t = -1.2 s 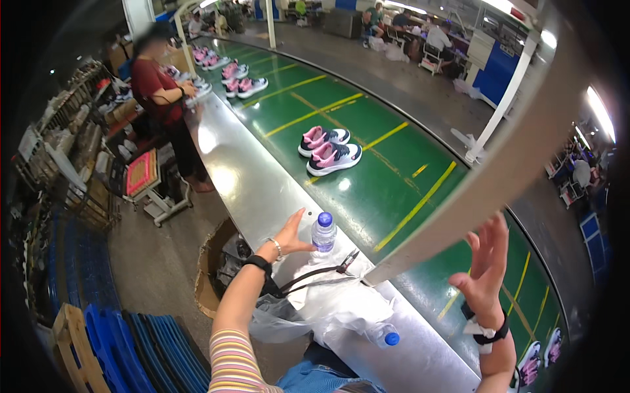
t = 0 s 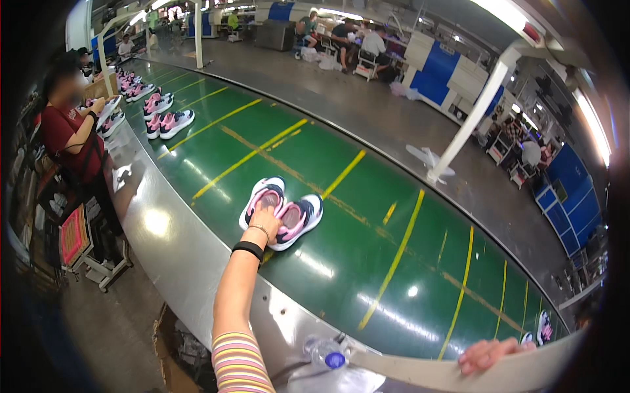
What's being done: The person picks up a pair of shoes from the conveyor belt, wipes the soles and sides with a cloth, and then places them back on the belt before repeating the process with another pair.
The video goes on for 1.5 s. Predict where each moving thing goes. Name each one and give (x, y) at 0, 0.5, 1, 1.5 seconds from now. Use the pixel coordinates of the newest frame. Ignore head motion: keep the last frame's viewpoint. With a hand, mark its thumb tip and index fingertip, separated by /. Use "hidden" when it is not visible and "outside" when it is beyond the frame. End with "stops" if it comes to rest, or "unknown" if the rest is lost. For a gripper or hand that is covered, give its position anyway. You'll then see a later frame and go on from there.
navy, pink and white sneaker: (263, 199) outside hidden (535, 379)
navy, pink and white sneaker: (297, 221) outside hidden (510, 386)
left hand: (271, 242)/(275, 229) outside/(172, 388) outside outside/(428, 384)
right hand: (496, 381)/(515, 340) (462, 349)/(497, 298) (510, 370)/(519, 355) outside/(450, 389)

